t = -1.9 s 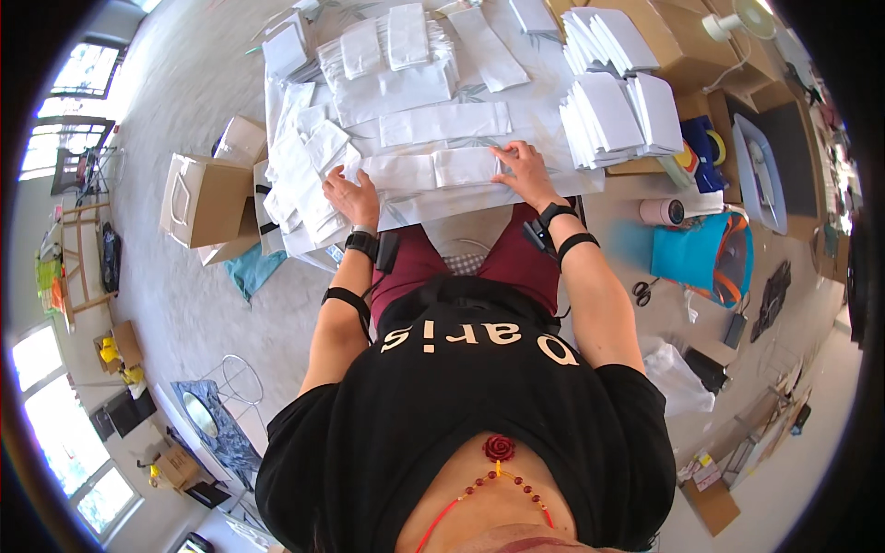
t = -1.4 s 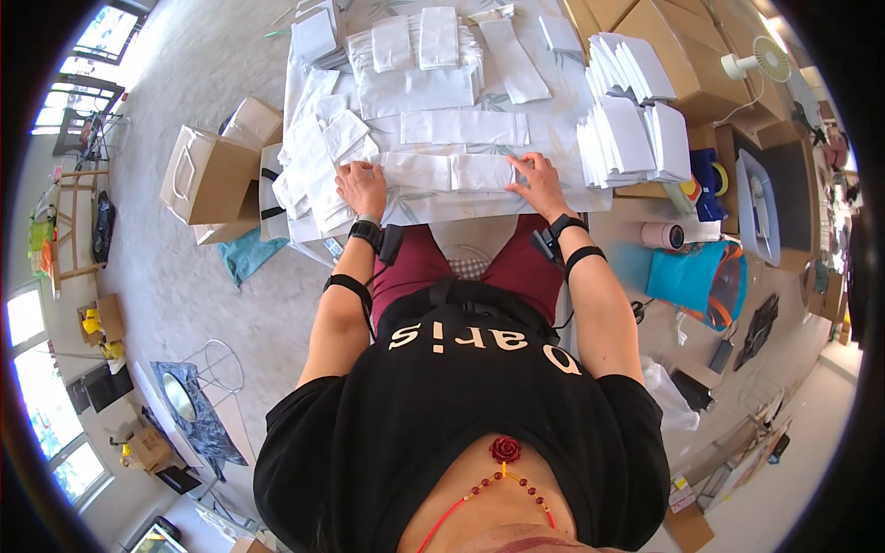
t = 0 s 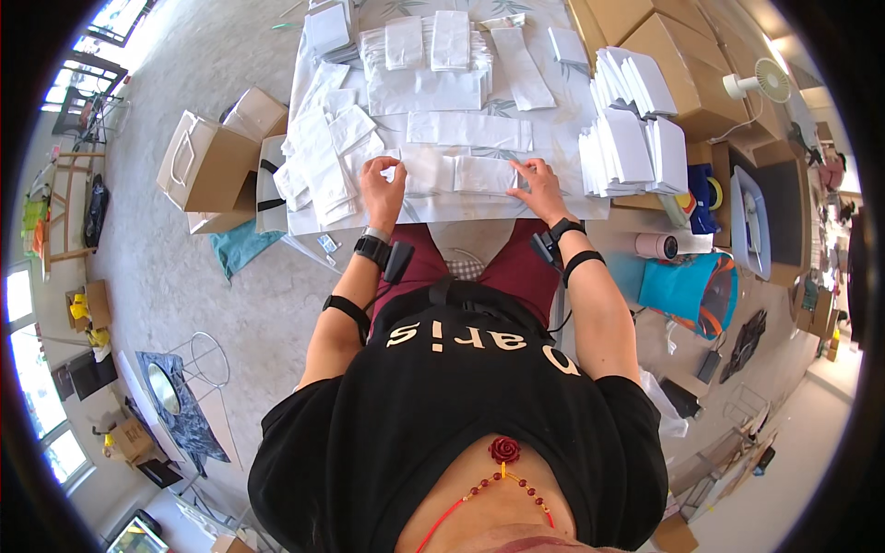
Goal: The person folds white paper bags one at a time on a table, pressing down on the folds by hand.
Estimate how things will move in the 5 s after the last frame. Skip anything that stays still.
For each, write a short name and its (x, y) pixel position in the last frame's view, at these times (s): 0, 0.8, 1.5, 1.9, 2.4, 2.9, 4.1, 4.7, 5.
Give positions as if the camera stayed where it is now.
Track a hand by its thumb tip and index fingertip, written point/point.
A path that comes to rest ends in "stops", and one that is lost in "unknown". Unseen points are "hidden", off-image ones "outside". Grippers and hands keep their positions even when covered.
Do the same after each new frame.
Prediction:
white paper bag: (434, 171) (450, 149) (501, 171) (502, 173) (500, 177) (501, 176) (508, 176) stops
left hand: (399, 166)/(395, 164) (448, 190)/(406, 154) (433, 188)/(432, 172) (432, 185)/(433, 170) (431, 184)/(433, 171) (433, 184)/(434, 171) (430, 175)/(422, 171) (447, 168)/(442, 164) (458, 169)/(454, 163)
right hand: (510, 192)/(511, 161) (484, 132)/(491, 126) (559, 162)/(562, 160) (559, 171)/(561, 170) (558, 182)/(564, 182) (562, 180)/(568, 178) (465, 181)/(465, 164) (460, 185)/(460, 163) (460, 187)/(460, 163)

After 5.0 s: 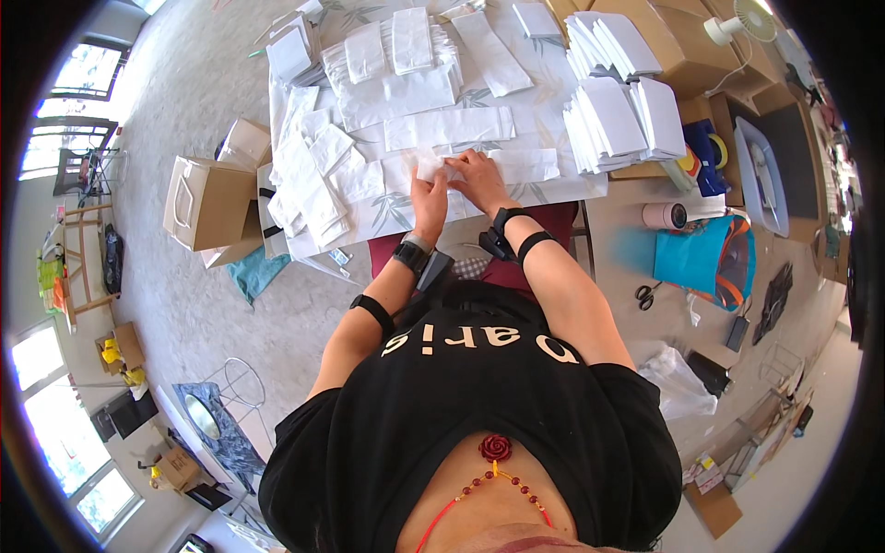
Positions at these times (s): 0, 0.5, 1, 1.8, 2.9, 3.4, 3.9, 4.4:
white paper bag: (501, 166) (509, 164) (494, 162) (490, 166) (523, 165) (526, 164) (526, 165) (519, 167)
white paper bag: (449, 127) (449, 127) (449, 127) (449, 127) (449, 127) (448, 127) (447, 116) (385, 121)
left hand: (442, 169)/(438, 163) (466, 174)/(450, 162) (474, 176)/(451, 154) (458, 179)/(455, 152) (472, 154)/(471, 141) (477, 133)/(473, 132) (461, 124)/(461, 125) (371, 135)/(371, 134)
right hand: (450, 185)/(446, 162) (470, 174)/(466, 147) (494, 161)/(504, 147) (498, 171)/(509, 152) (494, 177)/(490, 163) (492, 177)/(490, 163) (491, 178)/(489, 164) (474, 164)/(475, 149)

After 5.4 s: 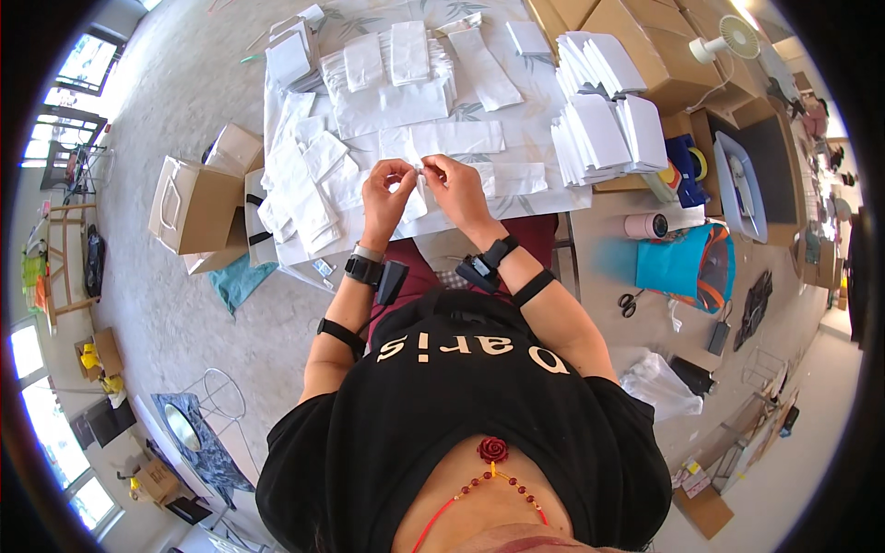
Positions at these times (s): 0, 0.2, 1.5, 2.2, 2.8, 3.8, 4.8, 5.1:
white paper bag: (415, 194) (414, 195) (417, 188) (415, 174) (405, 184) (437, 184) stops
left hand: (411, 173)/(410, 168) (409, 173)/(409, 170) (398, 171)/(396, 169) (417, 183)/(401, 163) (368, 178)/(375, 177) (397, 201)/(375, 188) (385, 185)/(368, 171) (383, 189)/(366, 173)
right hand: (425, 171)/(424, 162) (426, 171)/(425, 163) (434, 171)/(432, 167) (428, 173)/(428, 169) (443, 174)/(438, 174) (485, 190)/(485, 191) (491, 190)/(495, 192) (491, 190)/(495, 192)

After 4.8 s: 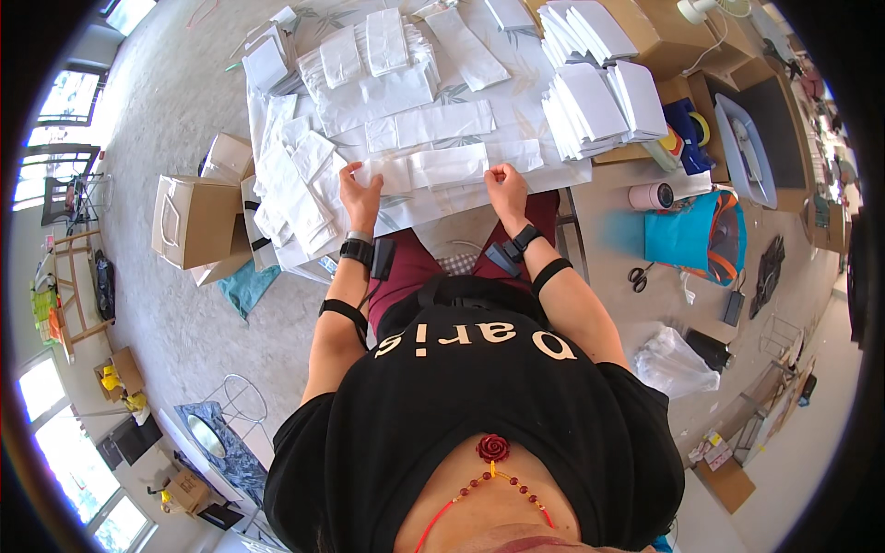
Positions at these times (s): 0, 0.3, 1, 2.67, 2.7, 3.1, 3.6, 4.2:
white paper bag: (503, 156) (503, 156) (503, 156) (480, 150) (479, 149) (462, 155) (462, 164) (461, 164)
white paper bag: (426, 169) (424, 169) (430, 167) (404, 173) stops
left hand: (377, 177)/(358, 166) (375, 182)/(356, 168) (383, 179)/(366, 161) (481, 174)/(478, 151) (479, 171)/(475, 150) (450, 150)/(453, 161) (439, 163)/(430, 169) (437, 165)/(428, 171)
right hand: (486, 171)/(491, 173) (486, 172)/(491, 173) (488, 173)/(496, 172) (484, 161)/(491, 145) (483, 162)/(489, 146) (457, 173)/(459, 158) (497, 158)/(497, 151) (480, 158)/(479, 151)

